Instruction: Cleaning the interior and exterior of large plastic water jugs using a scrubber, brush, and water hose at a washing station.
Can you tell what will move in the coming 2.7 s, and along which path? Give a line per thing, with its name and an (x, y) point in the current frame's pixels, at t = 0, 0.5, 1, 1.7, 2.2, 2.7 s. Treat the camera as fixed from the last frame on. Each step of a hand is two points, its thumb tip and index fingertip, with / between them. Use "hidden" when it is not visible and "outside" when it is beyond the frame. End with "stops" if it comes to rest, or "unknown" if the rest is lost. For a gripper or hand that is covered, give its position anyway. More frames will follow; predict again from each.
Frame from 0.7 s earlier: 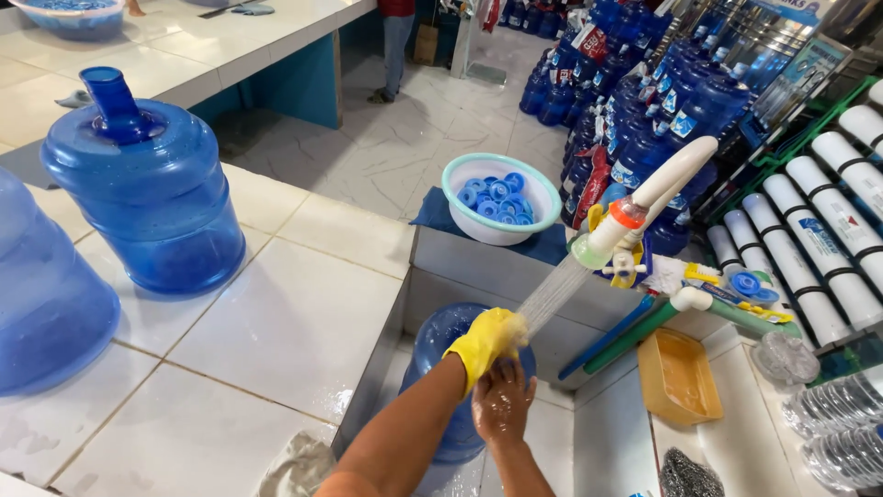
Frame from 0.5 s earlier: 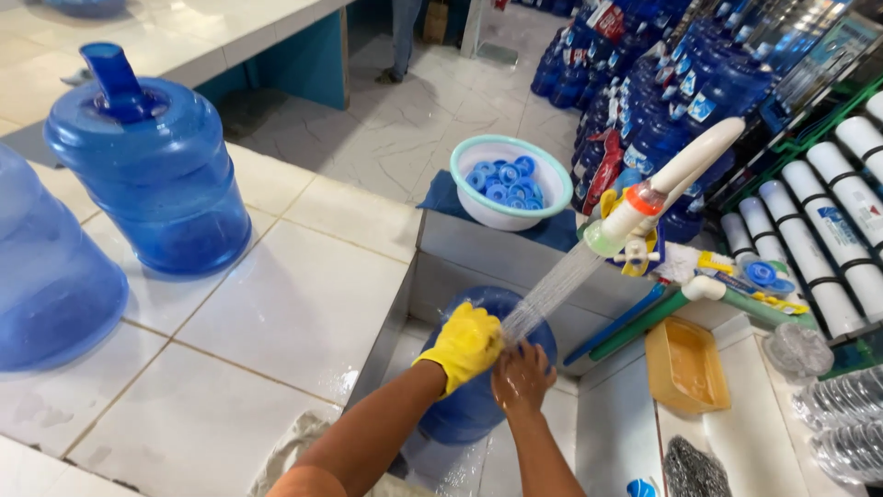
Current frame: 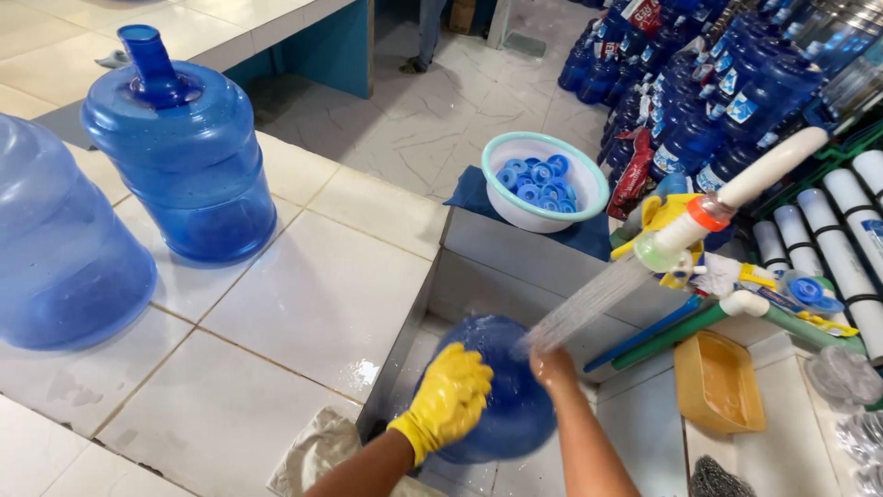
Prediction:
large blue plastic water jug: (491, 389) (503, 376) (495, 354) (495, 337) (500, 342) (491, 339)
left hand: (483, 392)/(493, 384) (517, 359)/(517, 362) (505, 328)/(506, 326) (513, 326)/(512, 309) (521, 329)/(520, 311) (500, 334)/(501, 313)
right hand: (528, 333)/(533, 324) (528, 338)/(522, 329) (508, 331)/(514, 319) (523, 374)/(525, 357) (627, 347)/(664, 332) (695, 271)/(694, 280)

